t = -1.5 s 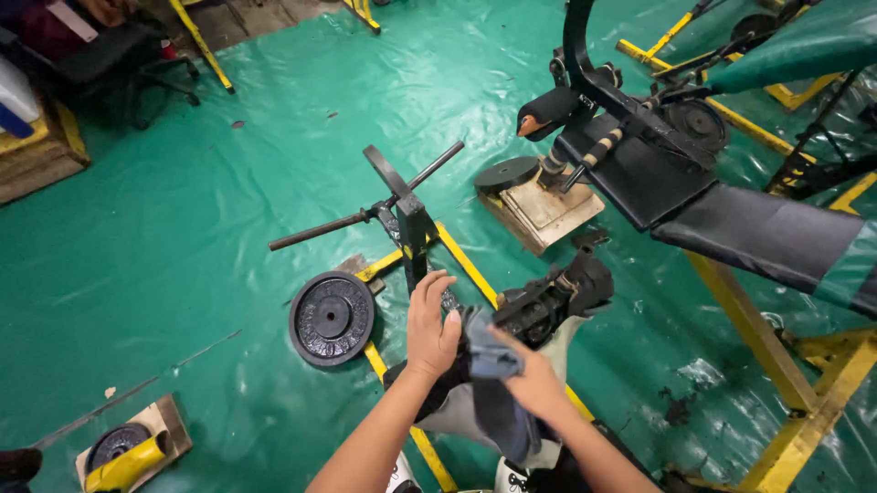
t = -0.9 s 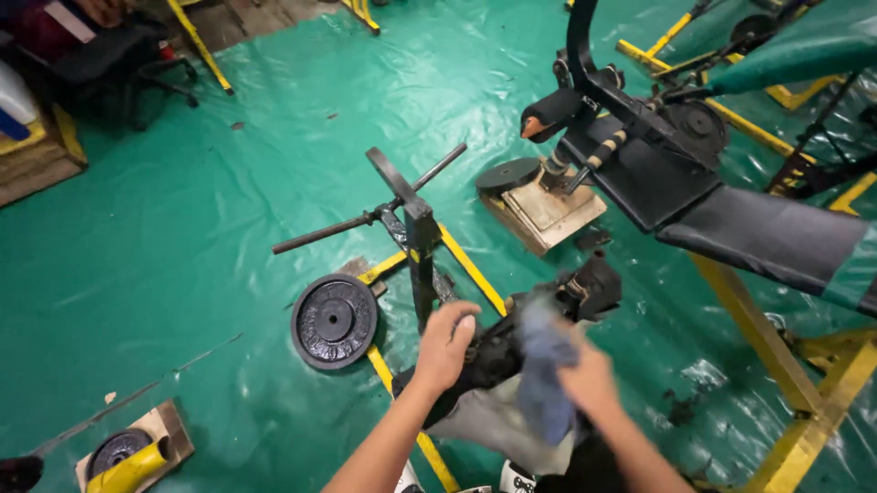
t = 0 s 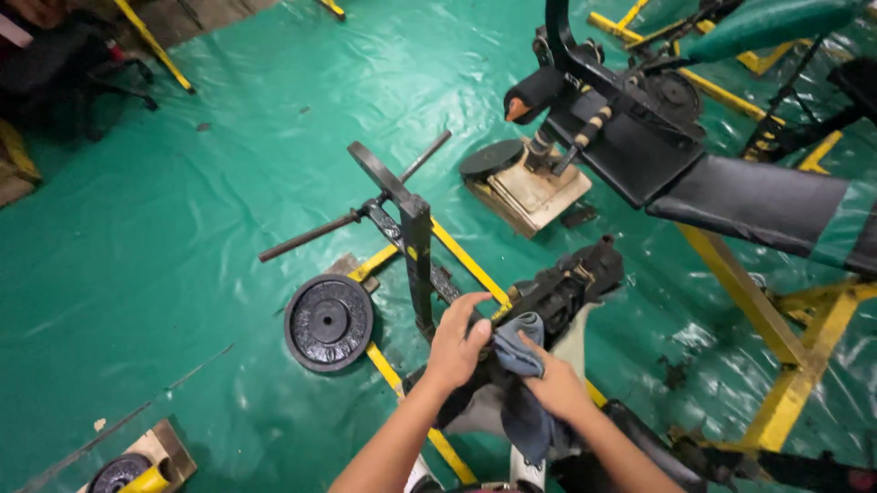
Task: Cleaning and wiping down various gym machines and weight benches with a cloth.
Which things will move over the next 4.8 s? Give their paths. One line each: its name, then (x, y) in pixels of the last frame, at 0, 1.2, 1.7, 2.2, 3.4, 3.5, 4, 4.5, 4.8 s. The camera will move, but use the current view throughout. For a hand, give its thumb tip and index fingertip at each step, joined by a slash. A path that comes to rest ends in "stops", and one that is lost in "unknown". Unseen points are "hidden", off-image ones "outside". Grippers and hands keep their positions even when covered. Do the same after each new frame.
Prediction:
blue-gray cleaning cloth: (522, 370) (490, 362) (516, 392) (501, 386) (488, 337) (484, 337) (486, 342) (485, 349) (496, 364)
left hand: (488, 324)/(486, 297) (484, 358)/(465, 336) (519, 376)/(508, 356) (466, 377)/(458, 355) (461, 340)/(469, 327) (455, 343)/(464, 327) (492, 381)/(448, 338) (492, 379)/(462, 346) (486, 391)/(463, 372)
right hand: (524, 373)/(522, 335) (515, 395)/(486, 360) (530, 408)/(548, 359) (537, 380)/(535, 363) (475, 381)/(488, 326) (474, 377)/(483, 328) (486, 377)/(504, 337) (504, 386)/(507, 349) (517, 392)/(517, 361)

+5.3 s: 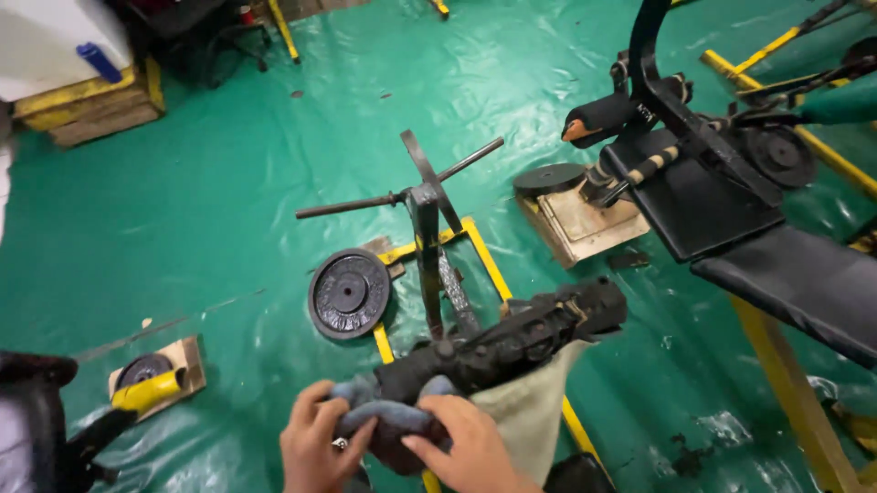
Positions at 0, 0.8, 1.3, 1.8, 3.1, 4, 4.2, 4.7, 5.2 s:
blue-gray cleaning cloth: (389, 407) (467, 451) (377, 469) (372, 385) (456, 216) (452, 253) (467, 265) (445, 293) (431, 286)
left hand: (369, 420)/(345, 405) (343, 366)/(358, 345) (358, 423)/(400, 375) (311, 399)/(337, 368) (410, 160)/(423, 139) (387, 225)/(421, 196) (381, 233)/(424, 203) (376, 231)/(408, 195) (365, 263)/(389, 219)
right hand: (409, 443)/(424, 404) (430, 448)/(482, 431) (397, 483)/(396, 426) (364, 422)/(370, 364) (433, 201)/(464, 202) (446, 251)/(463, 251) (460, 267)/(460, 261) (444, 291)/(442, 285) (438, 283)/(444, 279)

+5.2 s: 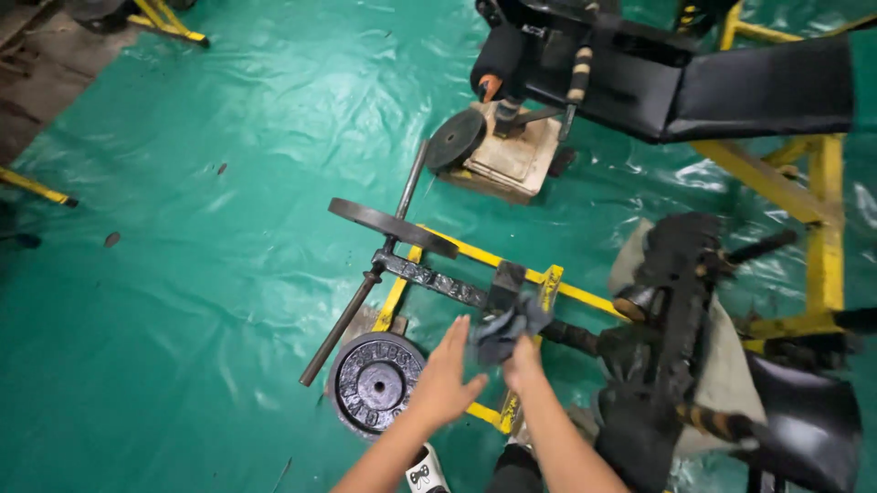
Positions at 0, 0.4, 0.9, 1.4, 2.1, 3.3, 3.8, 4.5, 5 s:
blue-gray cleaning cloth: (508, 329) (469, 368) (590, 492) outside outside outside (874, 400) outside outside
left hand: (482, 380)/(459, 316) (405, 398)/(408, 357) (552, 485)/(557, 453) outside outside outside (861, 389)/(819, 355) outside outside
right hand: (516, 322)/(509, 311) (498, 379)/(479, 355) outside/(599, 455) outside outside/(749, 488) outside outside/(859, 358) outside outside

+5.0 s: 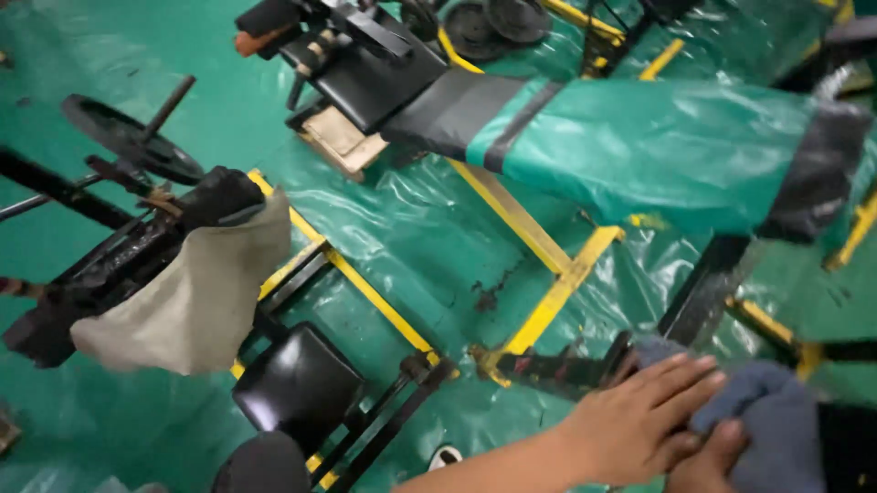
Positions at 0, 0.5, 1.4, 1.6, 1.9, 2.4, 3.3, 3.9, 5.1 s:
blue-gray cleaning cloth: (747, 414) (717, 392) (692, 362) (672, 389) (646, 436) (728, 421) (783, 473) (767, 399) outside
left hand: (698, 452)/(721, 400) (681, 416)/(691, 348) (639, 379)/(667, 332) (630, 412)/(646, 370) (614, 485)/(612, 430) (782, 490)/(715, 410) (703, 480)/(697, 437) (775, 450)/(760, 359) outside
right hand: (688, 456)/(701, 444) (688, 404)/(679, 372) outside unknown

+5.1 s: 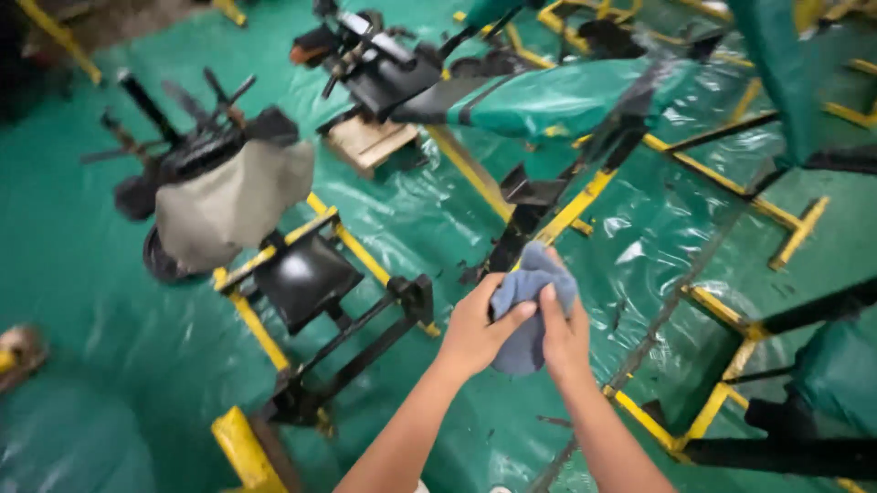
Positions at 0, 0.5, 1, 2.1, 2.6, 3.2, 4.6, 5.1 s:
blue-gray cleaning cloth: (529, 301) (280, 313) outside (302, 259) (296, 259) (315, 273) (317, 273) (426, 224)
left hand: (530, 307)/(513, 282) (274, 330)/(252, 311) outside (305, 280)/(287, 266) (300, 279)/(283, 265) (329, 294)/(304, 278) (331, 293)/(315, 276) (428, 248)/(420, 223)
right hand: (545, 288)/(547, 257) (284, 315)/(284, 278) outside (316, 287)/(305, 263) (308, 283)/(292, 260) (322, 288)/(310, 270) (334, 287)/(323, 273) (445, 253)/(434, 230)

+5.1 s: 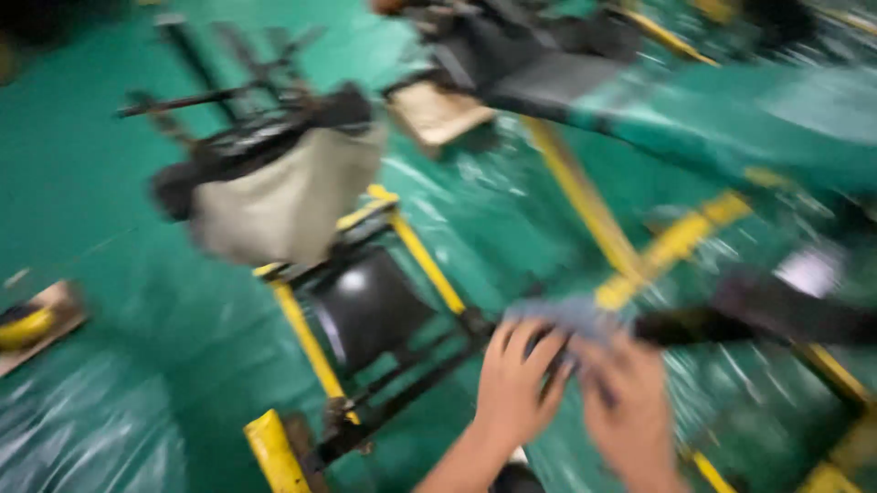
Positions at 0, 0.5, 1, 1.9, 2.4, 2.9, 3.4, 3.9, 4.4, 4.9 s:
blue-gray cleaning cloth: (565, 331) outside outside (830, 295) outside outside outside (802, 127) outside (875, 144)
left hand: (565, 370)/(562, 336) outside outside outside/(869, 354) outside outside outside/(862, 86) (861, 85)/(811, 81) outside/(848, 83) outside/(867, 68)
right hand: (586, 378)/(579, 346) outside outside (872, 325)/(872, 291) outside outside (865, 134)/(820, 121) (771, 136)/(734, 119) (869, 167)/(823, 149) (843, 156)/(804, 142)

